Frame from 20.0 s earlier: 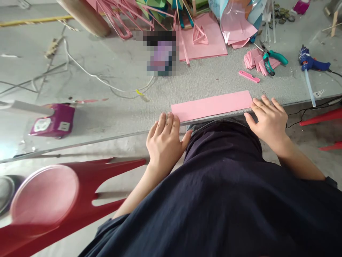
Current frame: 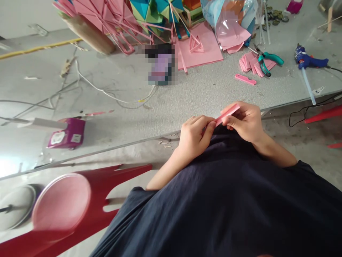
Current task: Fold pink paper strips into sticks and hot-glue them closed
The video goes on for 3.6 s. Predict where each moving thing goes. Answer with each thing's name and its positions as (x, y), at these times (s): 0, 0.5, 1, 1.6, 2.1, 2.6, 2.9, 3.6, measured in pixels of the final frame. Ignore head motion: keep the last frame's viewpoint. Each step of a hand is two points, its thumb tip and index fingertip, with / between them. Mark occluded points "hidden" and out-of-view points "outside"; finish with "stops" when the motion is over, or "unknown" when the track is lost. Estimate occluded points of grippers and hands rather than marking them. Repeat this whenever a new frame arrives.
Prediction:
long pink paper strip: (216, 122) (216, 125) (216, 124) (221, 111) (231, 92) (241, 84) (252, 78) (234, 82)
left hand: (213, 122)/(216, 126) (212, 122)/(212, 132) (215, 125)/(214, 131) (202, 116)/(204, 116) (194, 120)/(197, 124) (203, 123)/(204, 124) (213, 129)/(215, 136) (222, 137)/(221, 147)
right hand: (219, 122)/(221, 120) (216, 125)/(221, 126) (215, 119)/(222, 124) (235, 95)/(239, 104) (256, 61)/(260, 77) (217, 90)/(225, 101) (202, 124)/(212, 129) (206, 136)/(215, 142)

